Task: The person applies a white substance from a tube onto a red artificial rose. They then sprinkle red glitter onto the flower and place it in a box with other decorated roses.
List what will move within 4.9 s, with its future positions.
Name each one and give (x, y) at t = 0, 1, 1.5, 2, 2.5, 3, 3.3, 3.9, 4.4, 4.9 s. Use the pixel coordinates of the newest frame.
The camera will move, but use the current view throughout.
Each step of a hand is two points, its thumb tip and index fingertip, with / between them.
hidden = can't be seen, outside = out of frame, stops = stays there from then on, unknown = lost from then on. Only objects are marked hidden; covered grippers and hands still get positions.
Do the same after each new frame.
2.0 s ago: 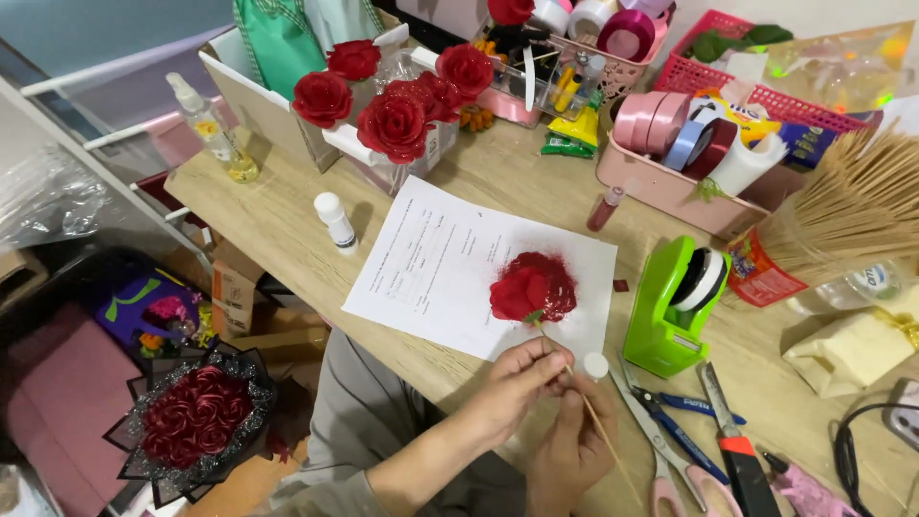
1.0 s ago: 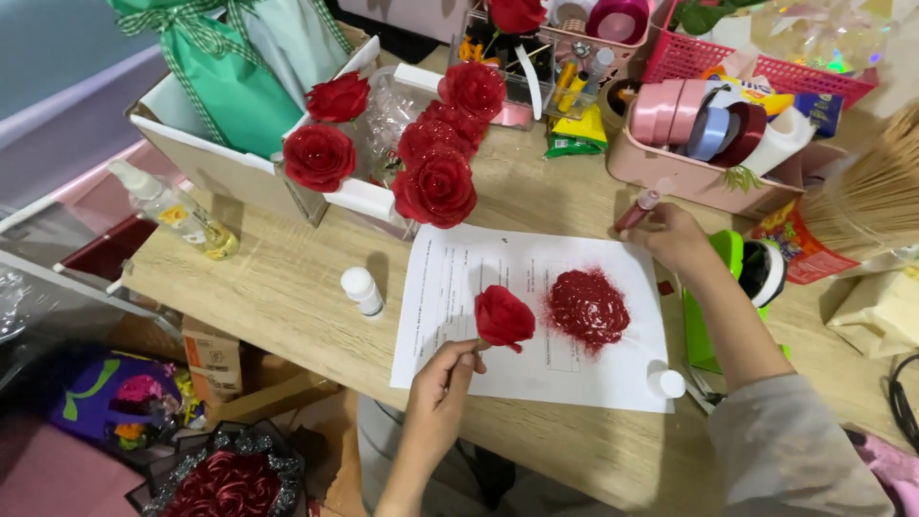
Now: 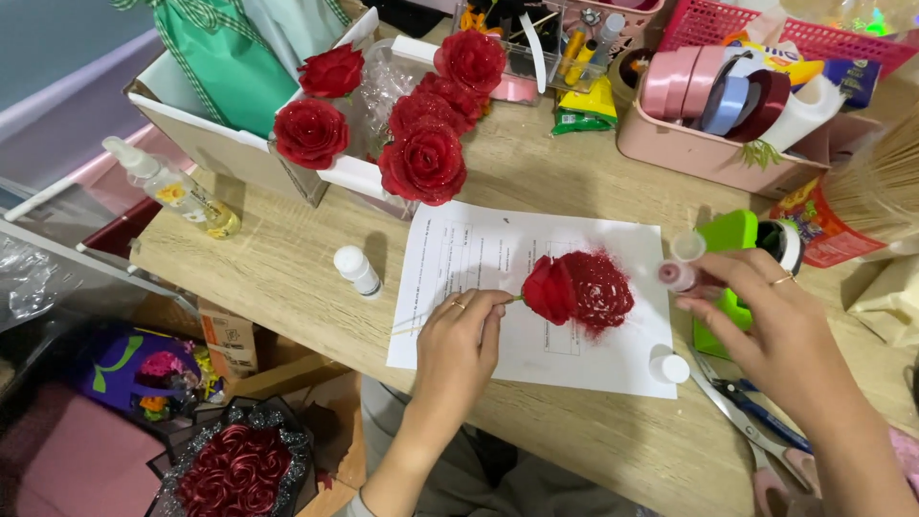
red artificial rose on a wooden stick: (549, 290) (558, 307) stops
small flip-cap tube of red glitter: (686, 279) (631, 287) (619, 288) (625, 282) (622, 284) (616, 283) (617, 278) (623, 274) (621, 294) (633, 288)
left hand: (492, 309)/(507, 300) (512, 331)/(520, 328) (511, 326)/(519, 325) (512, 323)/(520, 321) stops
right hand: (688, 311)/(691, 264) (654, 287)/(651, 266) (639, 278)/(635, 266) (657, 274)/(647, 262) (650, 272)/(645, 261) (647, 268)/(639, 263) (648, 262)/(640, 256) (653, 258)/(645, 252) (654, 282)/(641, 275) (671, 275)/(654, 269)

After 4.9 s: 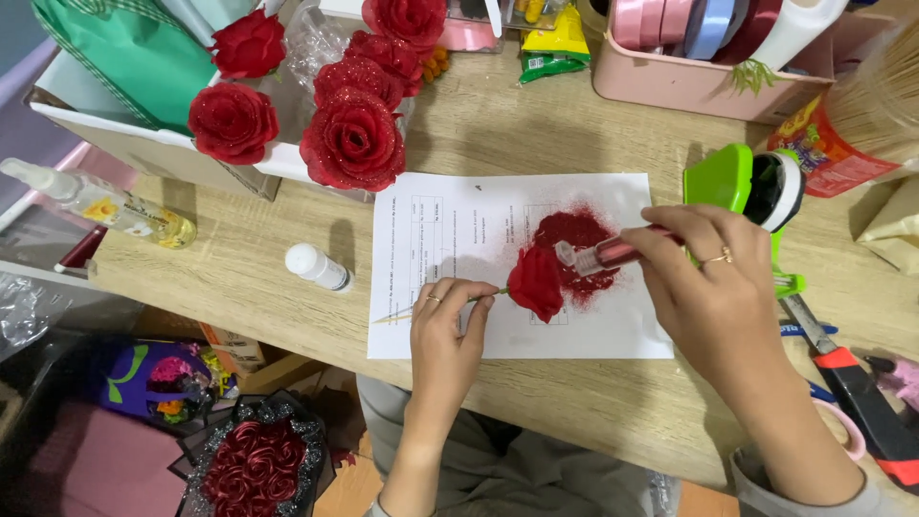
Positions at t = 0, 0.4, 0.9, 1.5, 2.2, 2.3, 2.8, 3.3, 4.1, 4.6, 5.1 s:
right hand: (651, 234)/(630, 231) (640, 234)/(619, 228) (638, 217)/(624, 216) (638, 225)/(619, 217) (639, 223)/(618, 215) (636, 231)/(613, 222) (641, 221)/(626, 215) (640, 223)/(616, 216) (637, 230)/(617, 219) (641, 239)/(618, 234) (642, 243)/(626, 234)

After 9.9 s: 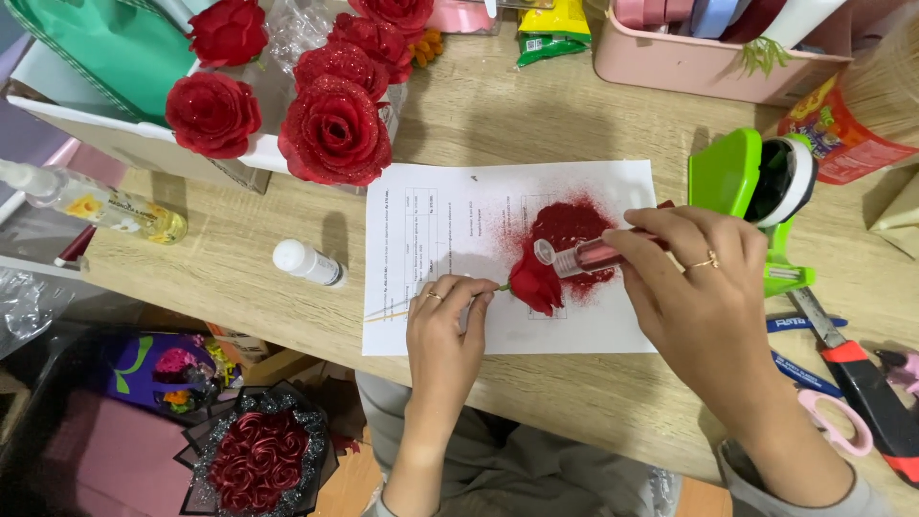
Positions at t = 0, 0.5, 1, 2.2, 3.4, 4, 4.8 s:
red artificial rose on a wooden stick: (534, 281) (526, 272) (536, 283) (519, 272) (505, 281) (535, 256) (596, 239)
small flip-cap tube of red glitter: (592, 256) (602, 262) (589, 261) (632, 230) (640, 128) (630, 130) (630, 130)
left hand: (483, 296)/(495, 291) (474, 295)/(486, 289) (485, 297)/(497, 293) (468, 293)/(480, 285) (458, 302)/(468, 299) (496, 280)/(496, 279) (534, 269)/(554, 266)
right hand: (630, 244)/(612, 235) (645, 251)/(628, 245) (630, 244)/(610, 242) (637, 257)/(644, 219) (634, 147)/(647, 129) (663, 224)/(655, 211) (598, 263)/(594, 263)

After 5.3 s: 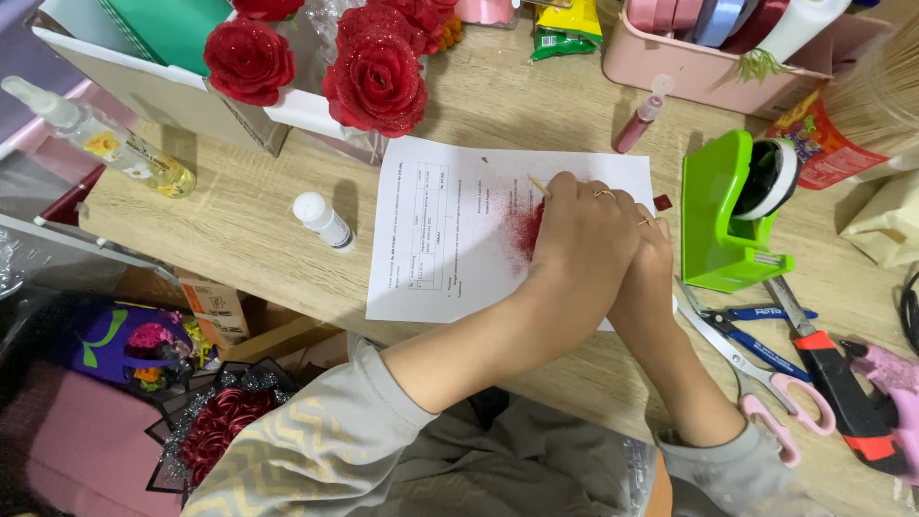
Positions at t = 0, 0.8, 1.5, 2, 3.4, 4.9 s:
red artificial rose on a wooden stick: (595, 220) (583, 223) (584, 225) (579, 222) (581, 229) (578, 232)
left hand: (586, 246)/(601, 221) (446, 248)/(459, 226) (388, 284)/(400, 265) (457, 303)/(471, 287) (557, 346)/(574, 373) (574, 354)/(588, 376)
right hand: (588, 231)/(597, 245) (600, 216)/(603, 212) (607, 219)/(610, 226) (598, 240)/(605, 238) (579, 319)/(582, 279) (584, 312)/(583, 313)

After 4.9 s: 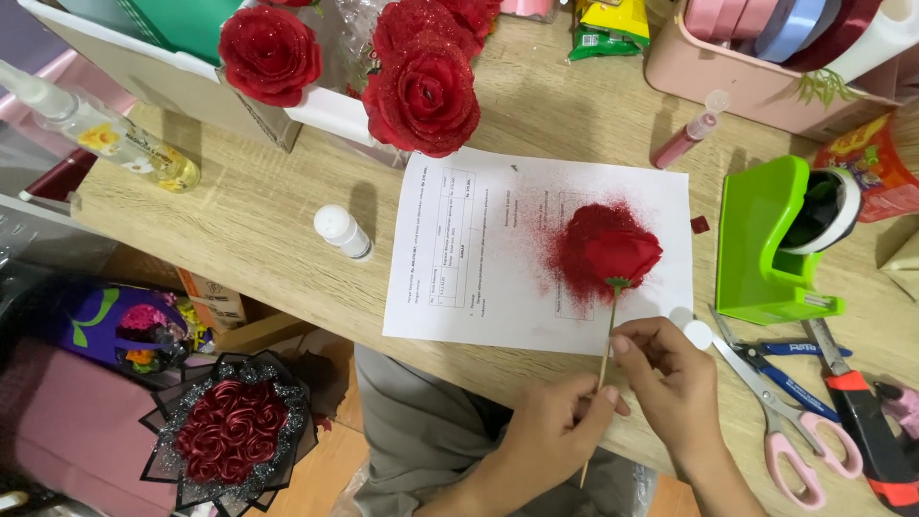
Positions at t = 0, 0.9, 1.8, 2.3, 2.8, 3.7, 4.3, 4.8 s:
red artificial rose on a wooden stick: (620, 257) (646, 250) (657, 244) (666, 246) (664, 246) (660, 251) (669, 245) (655, 252)
left hand: (614, 393)/(625, 416) (557, 373)/(568, 384) (535, 361)/(552, 371) stops
right hand: (619, 341)/(616, 341) (717, 314)/(763, 246) (729, 305)/(732, 270) (734, 309)/(743, 275) (731, 308)/(723, 293) (743, 309)/(720, 295) (735, 314)/(761, 271) (726, 312)/(715, 297)

